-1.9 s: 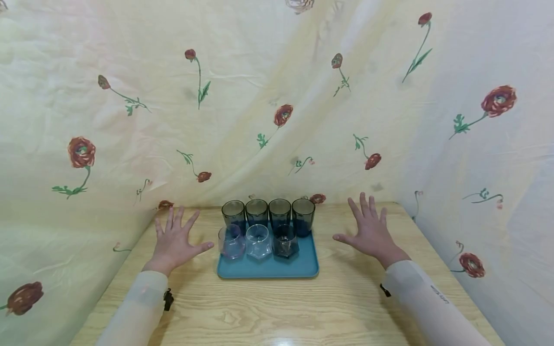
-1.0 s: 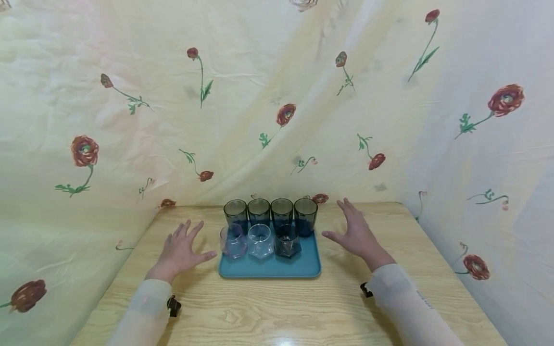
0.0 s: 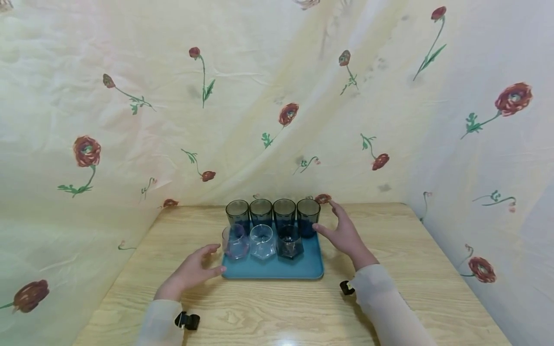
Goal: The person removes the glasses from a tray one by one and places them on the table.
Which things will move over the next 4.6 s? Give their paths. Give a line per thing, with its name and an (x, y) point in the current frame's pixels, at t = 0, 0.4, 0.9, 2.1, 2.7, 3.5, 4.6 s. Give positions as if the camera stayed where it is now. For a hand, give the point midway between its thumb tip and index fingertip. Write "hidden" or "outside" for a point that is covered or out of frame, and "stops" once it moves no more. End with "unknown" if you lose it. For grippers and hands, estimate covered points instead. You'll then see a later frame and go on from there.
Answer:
tall smoky gray glass: (307, 217) (307, 217) (307, 217) (308, 216) (308, 216) (311, 214) (328, 209)
left hand: (231, 256) (232, 259) (234, 266) stops
right hand: (332, 212) (327, 210) (321, 212) (318, 217) (318, 217) (320, 216) (338, 209)

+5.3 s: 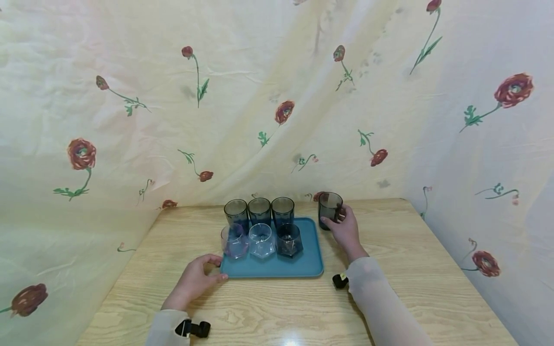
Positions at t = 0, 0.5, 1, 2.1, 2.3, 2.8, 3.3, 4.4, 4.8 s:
right hand: (340, 210) (339, 210) (339, 210) (341, 203) (340, 199) (323, 192) (313, 193) (296, 202) (293, 206)

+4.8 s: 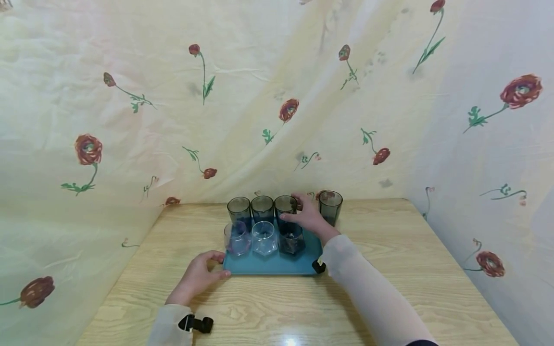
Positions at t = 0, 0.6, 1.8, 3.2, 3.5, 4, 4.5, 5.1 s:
tall smoky gray glass: (286, 212) (287, 212) (296, 206) (331, 189) (345, 185) (364, 183) (364, 194) (357, 206)
right hand: (296, 205) (295, 205) (305, 201) (345, 185) (359, 180) (377, 179) (376, 188) (370, 198)

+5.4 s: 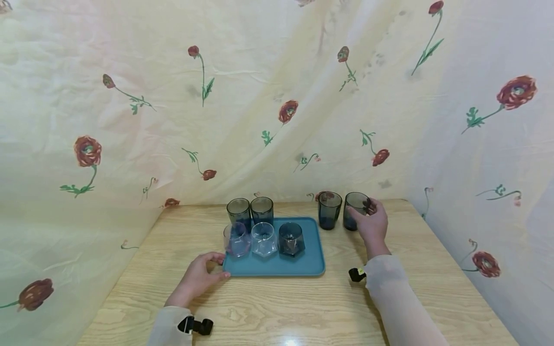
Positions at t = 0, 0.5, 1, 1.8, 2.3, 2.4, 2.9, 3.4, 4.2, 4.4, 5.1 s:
right hand: (367, 201) (366, 201) (366, 202) (367, 195) (344, 186) (337, 186) (309, 183) (289, 189) (270, 203) stops

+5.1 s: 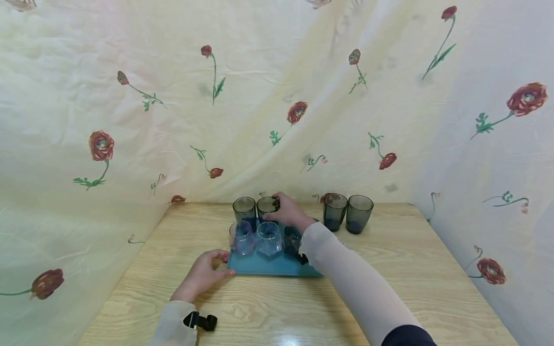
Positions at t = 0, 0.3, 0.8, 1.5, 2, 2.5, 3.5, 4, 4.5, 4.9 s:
tall smoky gray glass: (268, 212) (270, 210) (275, 202) (296, 197) (316, 199) (344, 190) (396, 186) (395, 199) (389, 210) (385, 214)
right hand: (276, 206) (278, 204) (285, 195) (311, 192) (332, 195) (361, 186) (414, 181) (410, 192) (404, 201) (400, 205)

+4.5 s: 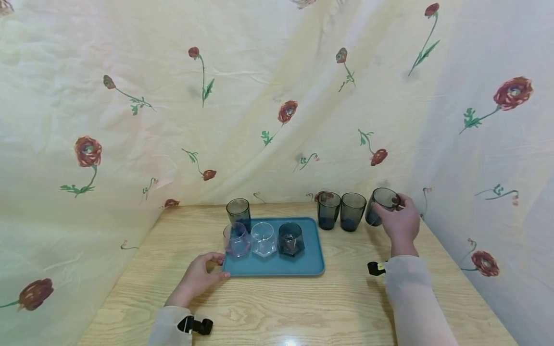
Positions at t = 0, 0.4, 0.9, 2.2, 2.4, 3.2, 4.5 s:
right hand: (396, 197) (392, 202) (392, 203) (386, 189) (373, 183) (307, 177) (251, 198)

